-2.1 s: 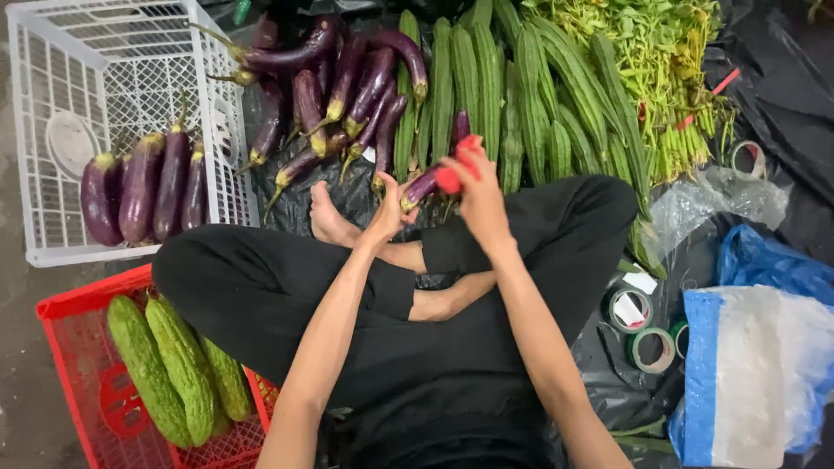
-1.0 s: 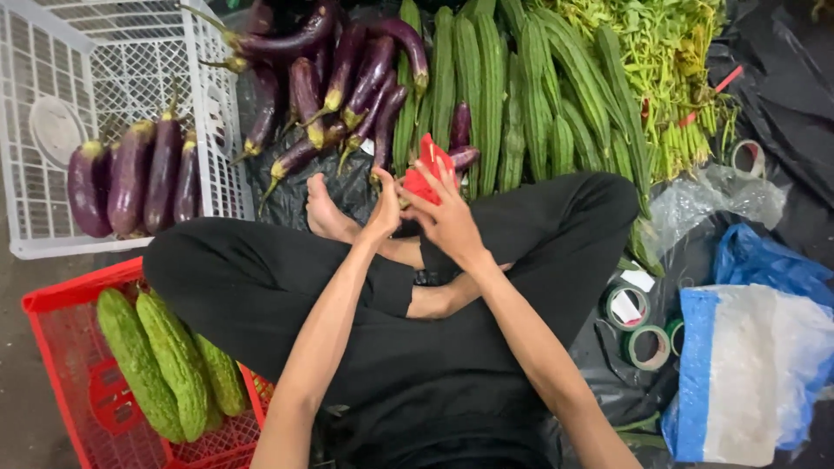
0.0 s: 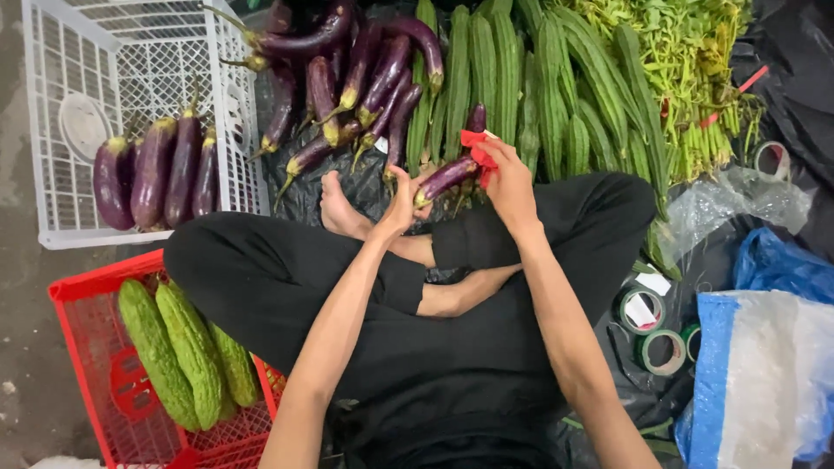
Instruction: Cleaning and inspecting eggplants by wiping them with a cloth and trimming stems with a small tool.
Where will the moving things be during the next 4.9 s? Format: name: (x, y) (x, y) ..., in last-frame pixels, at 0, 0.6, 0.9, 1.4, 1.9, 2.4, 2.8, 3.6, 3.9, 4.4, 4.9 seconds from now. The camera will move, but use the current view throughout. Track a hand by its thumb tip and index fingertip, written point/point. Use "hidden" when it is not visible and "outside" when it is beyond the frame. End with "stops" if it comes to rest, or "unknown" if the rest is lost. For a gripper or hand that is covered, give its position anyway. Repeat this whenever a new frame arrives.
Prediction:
long purple eggplant: (448, 176) (452, 173) (450, 174) (453, 171) (450, 174) (454, 176) (463, 184) (445, 206) (460, 202) (440, 223) (443, 202)
red cloth: (481, 154) (432, 168) (486, 159) (442, 177) (470, 150) (436, 188) (480, 203) (449, 242) (449, 238) (464, 175) (427, 253)
left hand: (390, 165)/(445, 182) (373, 166)/(431, 195) (374, 160)/(432, 192) (380, 161)/(429, 190) (420, 154)/(435, 201) (418, 171)/(424, 206) (445, 177)/(453, 199) (435, 204)/(447, 196) (443, 206)/(460, 197) (442, 195)/(456, 179) (433, 189)/(440, 163)
right hand: (498, 174)/(475, 146) (448, 193)/(426, 174) (492, 174)/(487, 142) (447, 199)/(424, 181) (472, 164)/(462, 146) (436, 219)/(425, 199) (483, 215)/(486, 190) (450, 269)/(441, 230) (444, 247)/(439, 213) (453, 171)/(457, 135) (423, 248)/(441, 207)

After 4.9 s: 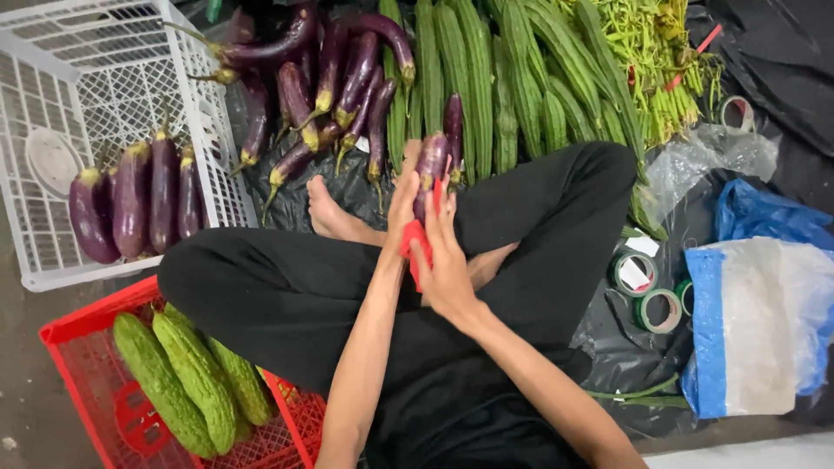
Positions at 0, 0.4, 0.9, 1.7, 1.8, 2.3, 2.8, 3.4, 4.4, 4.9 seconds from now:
long purple eggplant: (427, 189) (426, 188) (425, 182) (400, 207) (394, 188) (407, 198) (408, 197) (385, 198) (443, 207) (436, 213)
red cloth: (420, 241) (442, 208) (411, 245) (418, 229) (411, 228) (491, 165) (493, 161) (479, 140) (484, 194) (487, 154)
left hand: (416, 177)/(419, 151) (416, 176)/(426, 147) (408, 191)/(401, 149) (390, 177)/(387, 154) (382, 174)/(386, 156) (400, 175)/(387, 153) (445, 192)/(388, 146) (408, 192)/(357, 166) (464, 209)/(451, 186) (447, 219)/(455, 192)
right hand: (415, 237)/(428, 193) (426, 127)/(441, 79) (400, 225)/(417, 175) (396, 179)/(393, 142) (385, 243)/(403, 154) (476, 162)/(527, 109) (511, 154)/(573, 107) (503, 155)/(536, 100) (497, 197)/(490, 173) (538, 147)/(541, 163)

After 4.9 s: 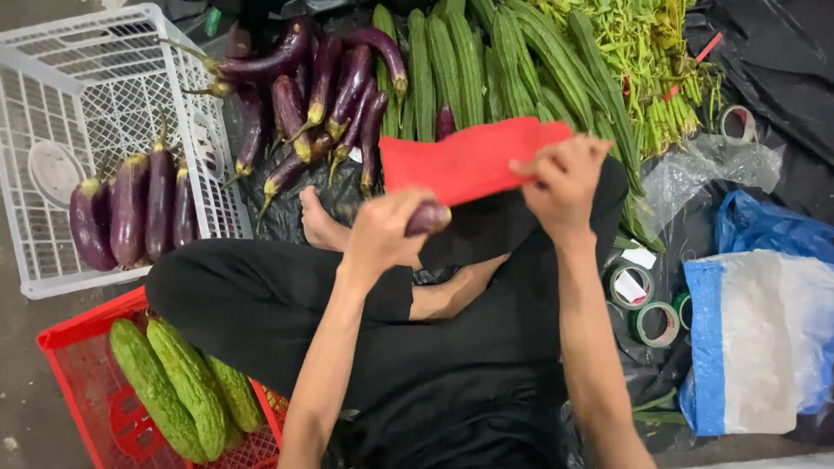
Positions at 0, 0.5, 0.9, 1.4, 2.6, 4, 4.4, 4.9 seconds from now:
long purple eggplant: (420, 219) (412, 202) (373, 169) (369, 207) (379, 221) (382, 207) (401, 198) (421, 226)
red cloth: (469, 162) (463, 172) (447, 150) (442, 155) (411, 177) (413, 180) (407, 211) (412, 168)
left hand: (431, 224)/(436, 198) (422, 222)/(420, 190) (394, 171)/(372, 145) (378, 167)/(369, 163) (384, 177)/(373, 185) (359, 173)/(375, 162) (384, 160)/(403, 149) (411, 194)/(416, 174)
right hand: (521, 154)/(523, 170) (518, 196)/(520, 175) (485, 156)/(516, 133) (490, 150)/(506, 155) (431, 185)/(450, 165) (423, 195)/(430, 181) (400, 238)/(417, 226) (419, 161)/(411, 136)

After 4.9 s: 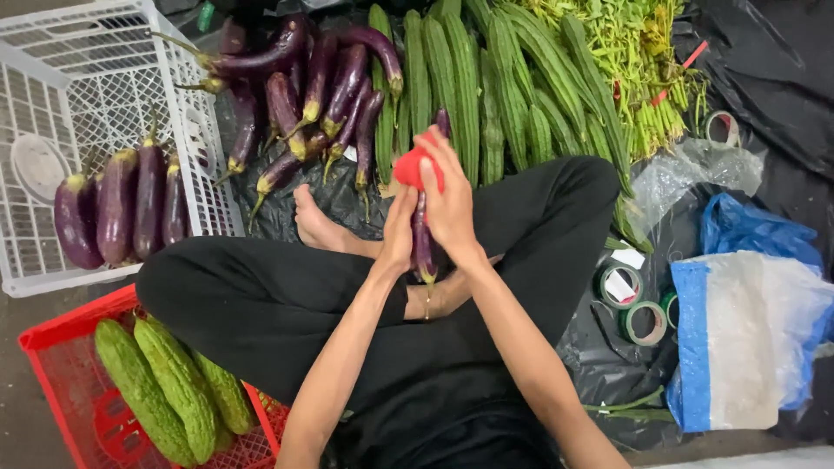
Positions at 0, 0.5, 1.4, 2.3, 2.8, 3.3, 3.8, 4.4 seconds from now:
long purple eggplant: (422, 228) (397, 200) (419, 234) (418, 233) (430, 230) (432, 219) (421, 229) (421, 251)
red cloth: (416, 169) (394, 198) (424, 172) (434, 197) (446, 194) (451, 193) (441, 197) (448, 220)
left hand: (412, 195)/(417, 176) (385, 182)/(387, 156) (411, 194)/(410, 170) (412, 191)/(416, 189) (437, 210)/(400, 173) (442, 206)/(422, 200) (424, 203)/(426, 207) (424, 228)/(424, 260)
right hand: (423, 163)/(415, 137) (393, 207)/(400, 166) (417, 175)/(424, 142) (434, 193)/(433, 163) (434, 188)/(438, 166) (459, 178)/(447, 168) (443, 178)/(433, 172) (439, 176)/(450, 198)

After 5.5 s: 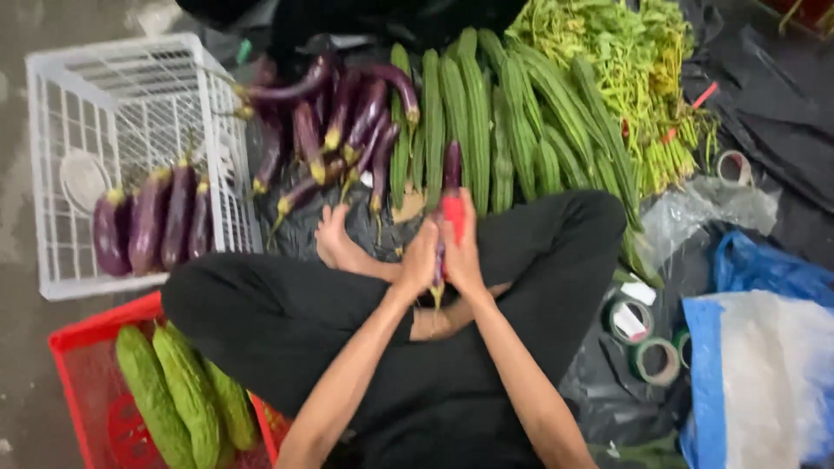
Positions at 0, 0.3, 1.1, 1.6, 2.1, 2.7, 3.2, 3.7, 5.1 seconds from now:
long purple eggplant: (439, 254) (456, 255) (433, 241) (442, 242) (466, 226) (444, 213) (443, 215) (434, 228) (422, 211)
red cloth: (452, 218) (485, 213) (444, 241) (466, 219) (498, 205) (466, 185) (444, 214) (448, 220) (449, 211)
left hand: (433, 225)/(437, 219) (457, 241)/(457, 224) (409, 224)/(427, 216) (429, 226)/(446, 211) (474, 275)/(449, 208) (436, 253)/(436, 199) (428, 242)/(429, 210) (414, 208)/(437, 220) (373, 204)/(425, 197)
right hand: (447, 221)/(463, 191) (483, 214)/(495, 208) (430, 246)/(458, 204) (442, 214)/(460, 192) (502, 186)/(505, 186) (456, 216)/(453, 173) (435, 276)/(424, 217) (426, 252)/(432, 213) (446, 234)/(429, 199)

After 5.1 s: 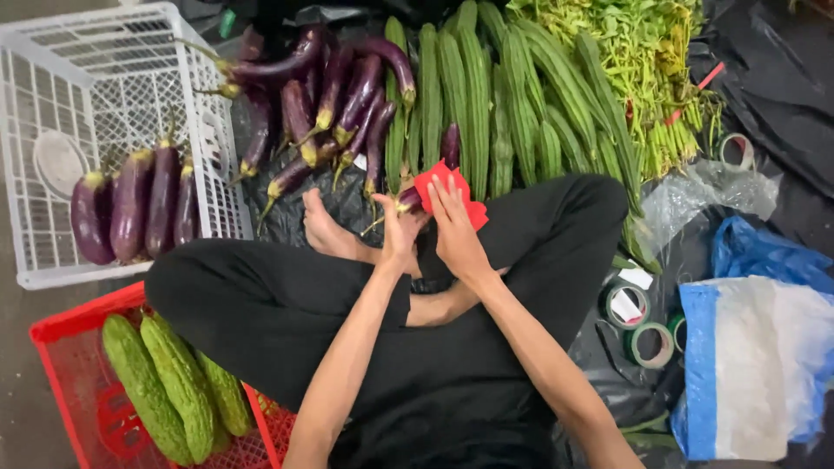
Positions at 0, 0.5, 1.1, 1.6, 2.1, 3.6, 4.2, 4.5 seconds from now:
long purple eggplant: (420, 195) (447, 196) (428, 201) (441, 199) (427, 197) (428, 211) (421, 207) (418, 199)
red cloth: (448, 195) (433, 200) (436, 190) (429, 205) (468, 179) (441, 204) (431, 197) (438, 188)
left hand: (369, 189)/(423, 180) (378, 199)/(426, 188) (375, 199)/(427, 185) (371, 195)/(423, 182) (362, 199)/(429, 192) (437, 221)/(424, 186) (430, 207)/(414, 174) (376, 203)/(408, 174)
right hand: (444, 219)/(427, 183) (431, 225)/(405, 202) (441, 208)/(416, 185) (423, 226)/(399, 199) (466, 204)/(448, 169) (440, 229)/(430, 202) (439, 216)/(420, 194) (448, 220)/(431, 178)

